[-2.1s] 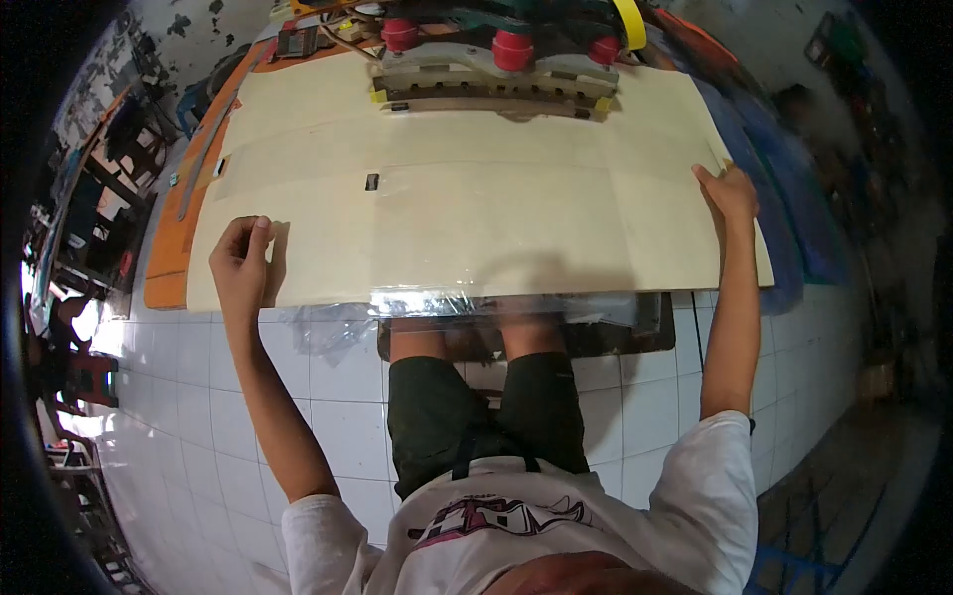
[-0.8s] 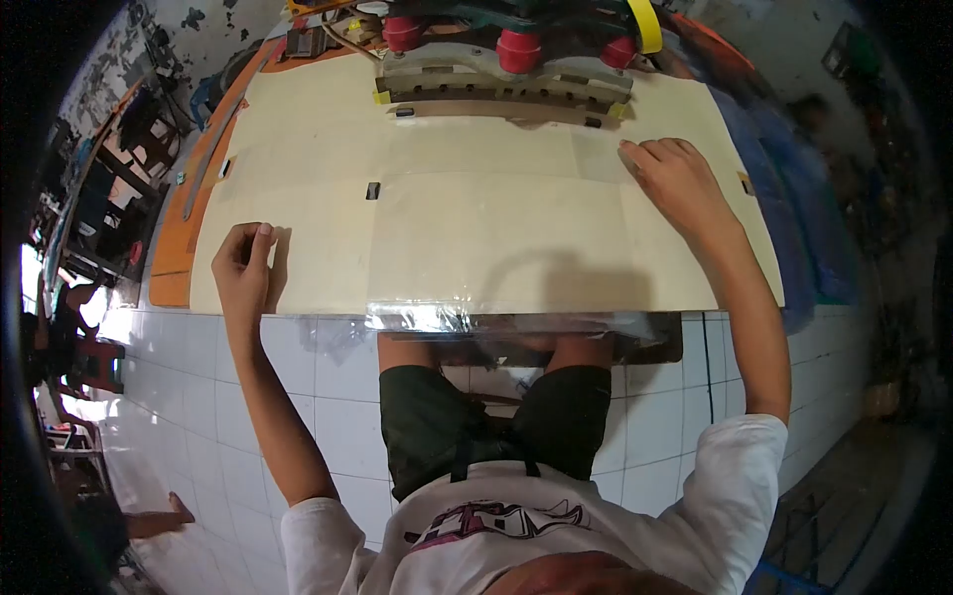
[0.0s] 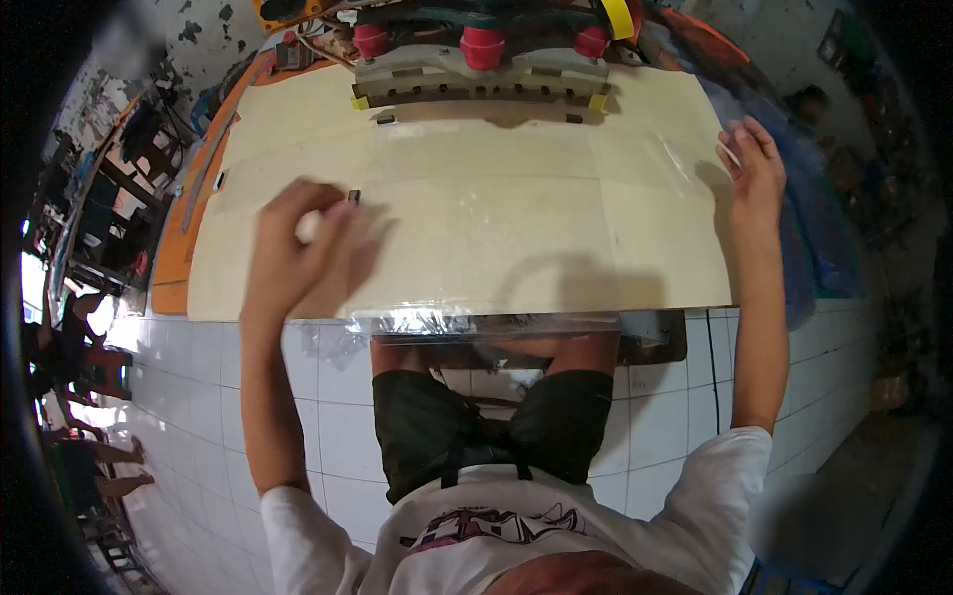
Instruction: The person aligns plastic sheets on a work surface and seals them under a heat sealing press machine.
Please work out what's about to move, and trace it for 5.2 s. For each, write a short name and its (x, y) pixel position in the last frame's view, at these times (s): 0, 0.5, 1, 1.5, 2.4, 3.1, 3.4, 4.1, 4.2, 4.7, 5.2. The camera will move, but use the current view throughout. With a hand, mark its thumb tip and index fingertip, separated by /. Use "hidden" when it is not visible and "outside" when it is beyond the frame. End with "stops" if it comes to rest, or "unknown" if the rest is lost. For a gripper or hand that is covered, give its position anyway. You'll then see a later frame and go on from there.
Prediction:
clear plastic sheet with side flaps: (484, 231) (488, 230) (494, 235) (507, 234) (512, 241) (492, 246) (465, 225) (476, 226) (476, 225) (457, 233) (455, 233)
left hand: (339, 211)/(338, 200) (576, 152)/(580, 136) (608, 155)/(577, 140) (612, 164)/(585, 125) (605, 160)/(595, 139) (554, 223)/(553, 182) (231, 181)/(223, 183) (238, 183)/(235, 190) (234, 180)/(235, 190) (203, 196)/(211, 177) (306, 329)/(309, 314)
right hand: (740, 130)/(742, 122) (726, 246)/(718, 231) (672, 309)/(658, 299) (654, 322)/(646, 304) (652, 321)/(647, 308) (773, 161)/(777, 153) (661, 87)/(662, 67) (375, 158)/(378, 130) (375, 161)/(375, 129) (377, 161)/(381, 135) (377, 153)/(380, 126)

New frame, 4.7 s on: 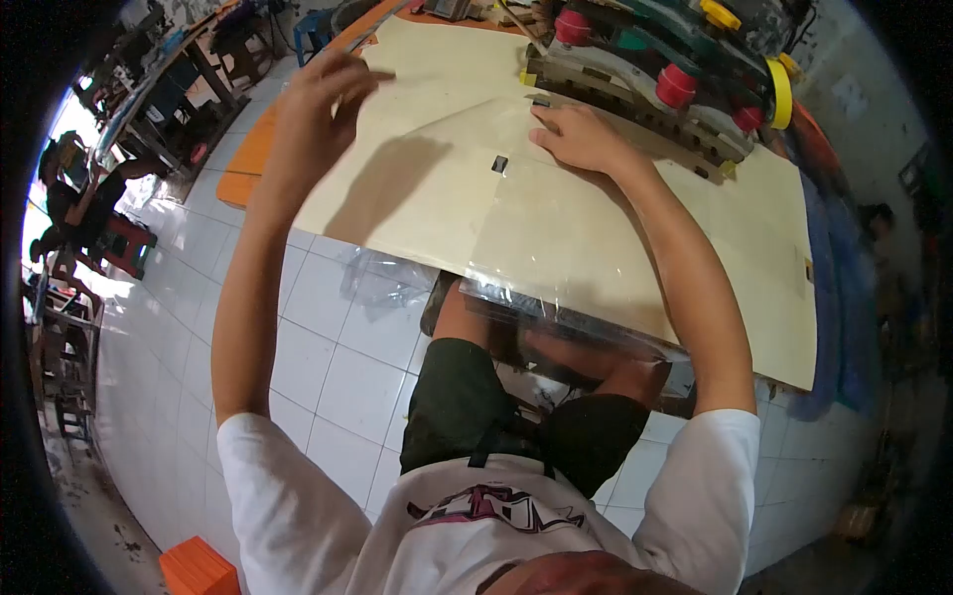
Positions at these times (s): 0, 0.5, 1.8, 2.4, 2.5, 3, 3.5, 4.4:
clear plastic sheet with side flaps: (584, 234) (573, 233) (584, 232) (595, 238) (600, 239) (642, 219) (659, 217) (657, 222)
left hand: (362, 91)/(386, 76) (416, 271)/(432, 256) (485, 98)/(477, 74) (504, 112)/(494, 92) (503, 108)/(491, 92) (480, 39)/(469, 36) (453, 11)/(435, 26) (464, 22)/(432, 35)
right hand: (533, 139)/(537, 116) (532, 131)/(536, 107) (732, 210)/(747, 194) (752, 239)/(765, 237) (767, 266)/(781, 263) (875, 254)/(867, 258) (886, 260)/(878, 266) (878, 264)/(873, 273)

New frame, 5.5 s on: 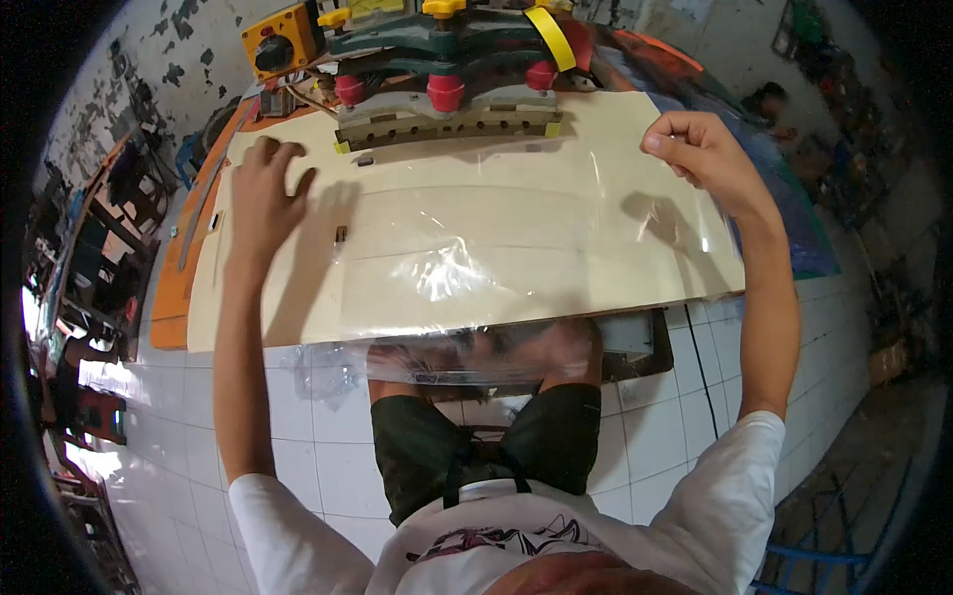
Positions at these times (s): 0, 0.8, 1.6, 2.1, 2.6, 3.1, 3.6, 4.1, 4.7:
clear plastic sheet with side flaps: (469, 260) (466, 272) (481, 280) (481, 292) (486, 286) (477, 282) (456, 282) (439, 283) (473, 279)
left hand: (308, 169)/(298, 151) (572, 190)/(547, 172) (550, 213)/(537, 159) (531, 268)/(523, 220) (470, 192)/(454, 157) (427, 182)/(381, 136) (250, 287)/(217, 290) (457, 276)/(424, 190) (553, 304)/(533, 249)
right hand: (645, 142)/(652, 154) (639, 168)/(638, 171) (640, 161)/(644, 163) (713, 208)/(720, 205) (506, 177)/(484, 115) (567, 263)/(567, 218) (539, 265)/(544, 220) (538, 266)/(540, 222) (552, 194)/(548, 199)

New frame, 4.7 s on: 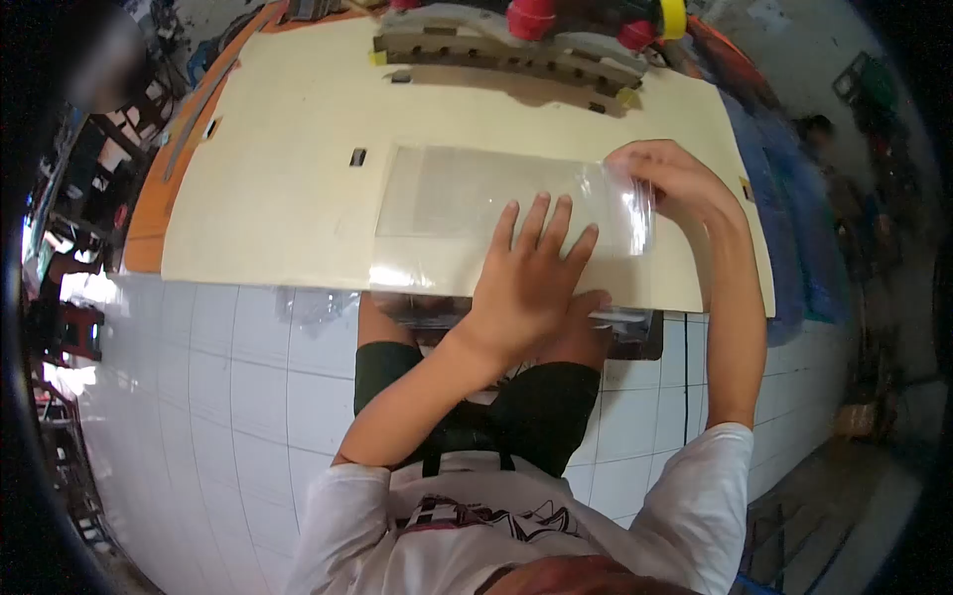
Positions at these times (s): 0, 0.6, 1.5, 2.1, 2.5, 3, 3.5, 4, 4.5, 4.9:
clear plastic sheet with side flaps: (509, 241) (770, 221) (779, 184) (788, 192) hidden hidden hidden hidden hidden hidden
clear rectangular plastic sheet: hidden hidden hidden hidden (810, 243) (810, 240) (804, 226) (827, 202) (865, 204) (614, 281)
left hand: (598, 292)/(590, 225) (547, 250)/(535, 205) (581, 248)/(540, 212) (566, 255)/(543, 214) (561, 256)/(540, 216) (555, 259)/(537, 221) (545, 261)/(533, 221) (547, 262)/(536, 219) (550, 289)/(547, 245) (573, 402)/(575, 376)
right hand: (620, 168)/(610, 171) (856, 224)/(850, 219) (807, 162)/(805, 163) (790, 184)/(802, 183) (812, 271)/(816, 273) (814, 278)/(816, 276) (817, 277)/(824, 273) (860, 241)/(870, 240) unknown

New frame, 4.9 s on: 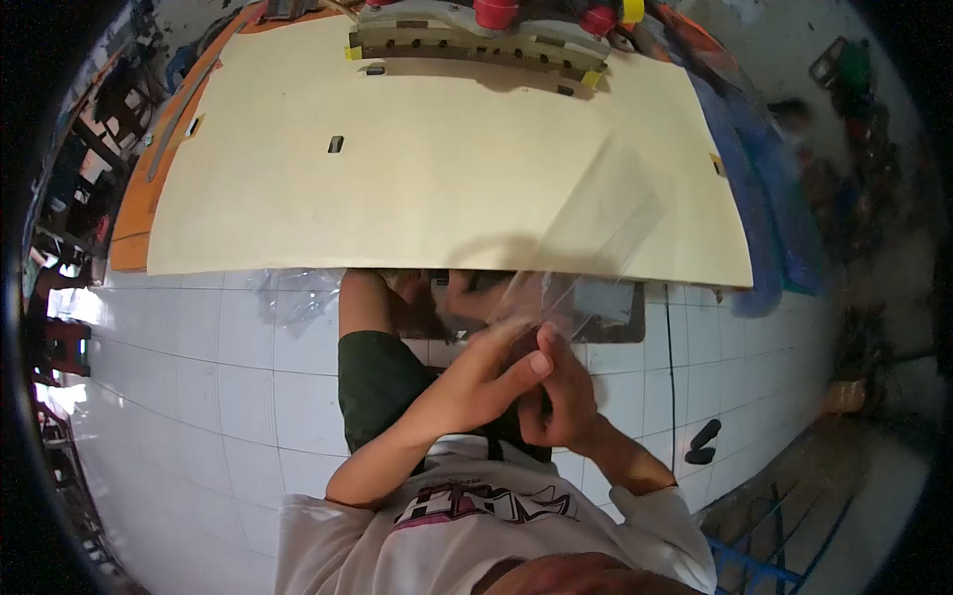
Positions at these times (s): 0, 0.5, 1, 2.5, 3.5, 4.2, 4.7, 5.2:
clear rectangular plastic sheet: (584, 245) (602, 364) (666, 43) (454, 169) (437, 175) (438, 173) (437, 172) (450, 172)
left hand: (550, 362)/(551, 341) (566, 355)/(624, 305) outside (328, 241)/(301, 209) (354, 99)/(352, 107) (348, 98)/(350, 99) stops
right hand: (529, 390)/(527, 351) (665, 416)/(675, 410) (857, 60)/(846, 39) (620, 237)/(628, 217) (566, 127)/(565, 129) (569, 118)/(565, 116) stops

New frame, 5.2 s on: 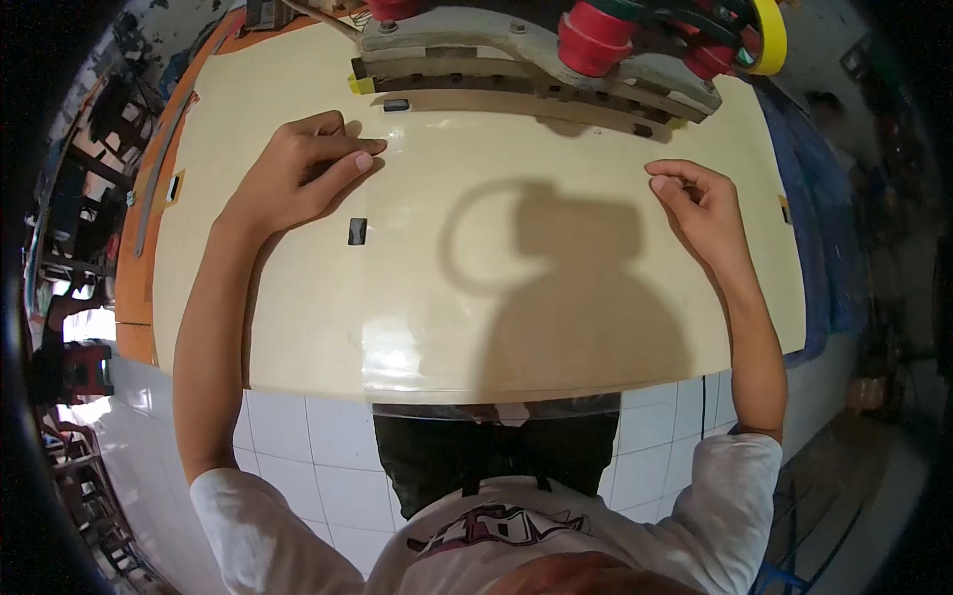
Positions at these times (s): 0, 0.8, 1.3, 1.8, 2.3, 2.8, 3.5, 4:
left hand: (363, 159)/(368, 146) (365, 159)/(370, 140) (364, 155)/(371, 138) (372, 147)/(379, 124) (378, 149)/(379, 123) (377, 150)/(376, 128) (379, 149)/(375, 131) (383, 149)/(382, 127)

